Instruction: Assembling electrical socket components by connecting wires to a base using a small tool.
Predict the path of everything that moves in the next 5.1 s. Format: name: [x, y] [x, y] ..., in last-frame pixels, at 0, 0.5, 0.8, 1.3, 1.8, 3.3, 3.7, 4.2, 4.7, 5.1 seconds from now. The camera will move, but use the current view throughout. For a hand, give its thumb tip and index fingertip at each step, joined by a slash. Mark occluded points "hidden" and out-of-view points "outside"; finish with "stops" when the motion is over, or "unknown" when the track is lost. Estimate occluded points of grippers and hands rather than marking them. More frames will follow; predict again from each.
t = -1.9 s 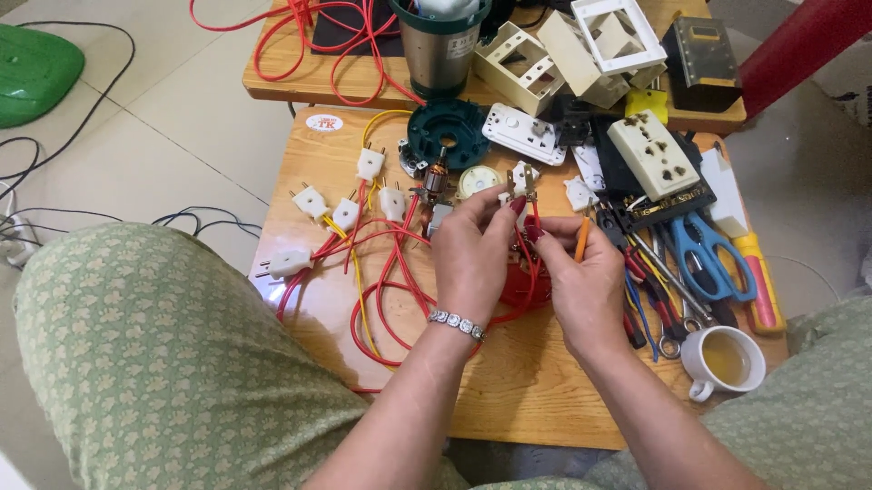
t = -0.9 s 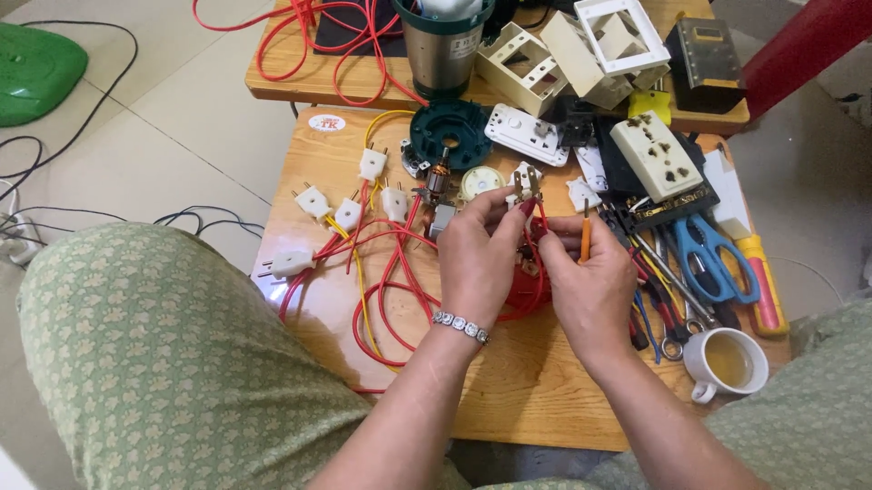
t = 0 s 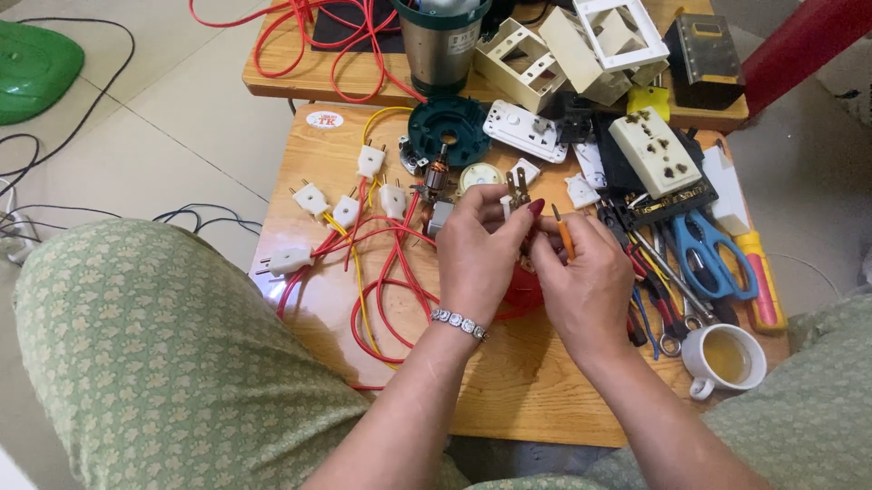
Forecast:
white two-pin plug base with red wire: [515, 207] [499, 202] [499, 200] [494, 199] [497, 205] [512, 205] stops
orange tester screwdriver: [567, 240] [579, 239] [563, 246] [551, 280] [554, 266] [560, 263] [564, 263] [564, 259] stops
left hand: [529, 211]/[510, 189] [511, 202]/[495, 191] [512, 202]/[497, 189] [509, 204]/[495, 191] [510, 202]/[500, 195] [519, 210]/[510, 202] [526, 211]/[516, 202] [528, 210]/[516, 201] [534, 209]/[517, 195] [524, 205]/[514, 198]
right hand: [538, 234]/[535, 228] [538, 234]/[535, 217] [533, 230]/[525, 236] [522, 230]/[514, 247] [513, 240]/[511, 238] [528, 230]/[524, 238] [533, 229]/[528, 241] [528, 228]/[525, 243] stops

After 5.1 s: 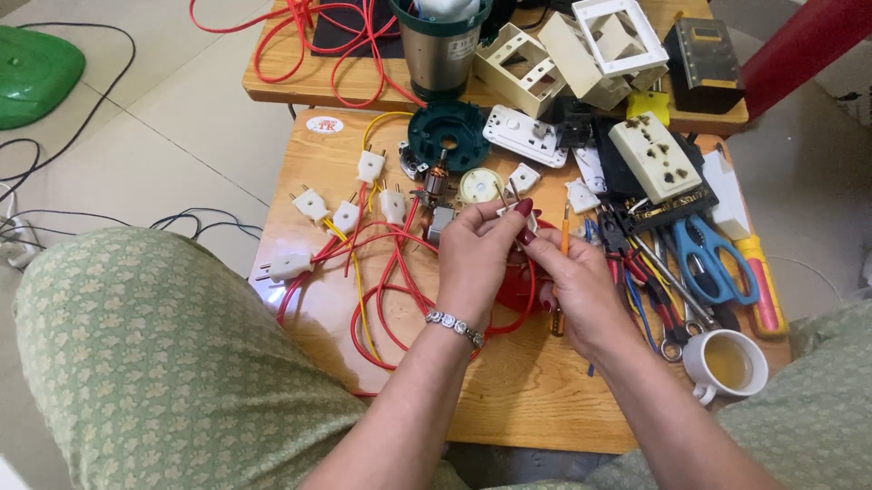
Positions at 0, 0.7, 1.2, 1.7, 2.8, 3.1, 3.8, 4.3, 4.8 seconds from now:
white two-pin plug base with red wire: [514, 214] [505, 208] [508, 210] [508, 214] [506, 220] [506, 218] [503, 210] [500, 206] [495, 210]
orange tester screwdriver: [563, 261] [590, 217] [593, 208] [586, 212] [591, 211] [597, 203] [602, 240] [584, 244] [607, 247]
white plug cover: [582, 196] [582, 196] [571, 196] [562, 205] [562, 200] [552, 187] [541, 230] [523, 215] [562, 208]
left hand: [525, 212]/[516, 204] [511, 209]/[504, 205] [514, 209]/[508, 206] [518, 211]/[507, 208] [515, 216]/[506, 214] [516, 214]/[507, 212] [510, 207]/[503, 203] [503, 202]/[497, 199] [501, 209]/[494, 202]
right hand: [529, 236]/[522, 247] [579, 221]/[576, 203] [578, 221]/[588, 198] [568, 223]/[574, 211] [582, 215]/[580, 211] [575, 209]/[574, 203] [565, 214]/[558, 216] [539, 219]/[538, 221] [572, 212]/[580, 217]

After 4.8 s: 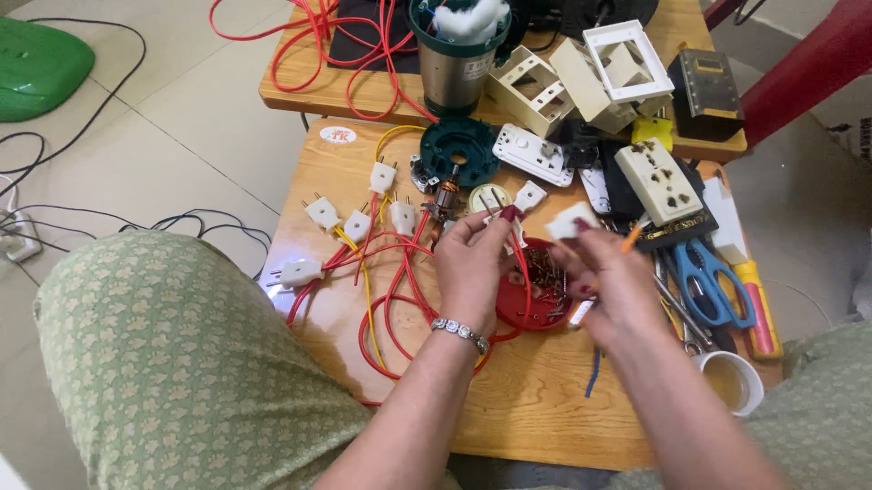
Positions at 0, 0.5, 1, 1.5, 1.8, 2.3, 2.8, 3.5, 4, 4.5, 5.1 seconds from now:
white two-pin plug base with red wire: [504, 222] [507, 223] [526, 215] [536, 220] [537, 220] [539, 219] [539, 219] [554, 222] [560, 230] [560, 230] [544, 236]
white plug cover: [571, 222] [569, 225] [549, 226] [548, 225] [549, 225] [539, 216] [539, 216] [553, 221] [560, 228] [560, 228] [544, 234]
left hand: [511, 222]/[502, 214] [512, 213]/[503, 210] [526, 217]/[521, 202] [524, 221]/[526, 201] [526, 216]/[530, 201] [553, 225]/[532, 198] [543, 224]/[530, 198] [556, 234]/[545, 198] [537, 222]/[550, 217] [561, 251]/[548, 225] [538, 257]/[534, 230]
right hand: [580, 226]/[587, 231] [583, 219]/[580, 209] [560, 232]/[566, 212] [560, 230]/[566, 214] [561, 225]/[568, 216] [554, 230]/[558, 230] [557, 224]/[561, 213] [572, 213]/[570, 219] [574, 213]/[579, 230] [570, 215]/[581, 230] [568, 228]/[570, 233]

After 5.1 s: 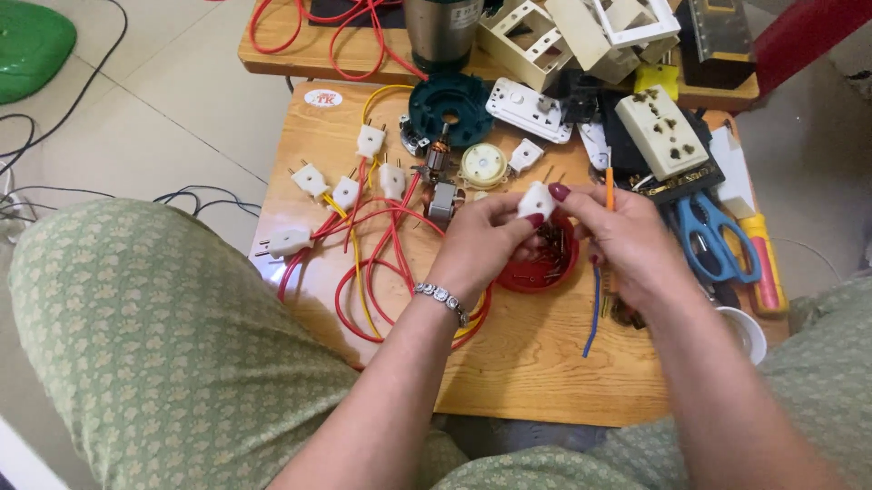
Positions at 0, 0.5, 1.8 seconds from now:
white two-pin plug base with red wire: [535, 204] [504, 201] [511, 203]
orange tester screwdriver: [609, 222] [556, 248] [572, 232]
white plug cover: [535, 203] [504, 200] [510, 201]
left hand: [530, 226]/[526, 201] [502, 221]/[496, 199] [504, 225]/[500, 202]
right hand: [559, 195]/[562, 200] [541, 284]/[543, 278] [546, 259]/[547, 260]

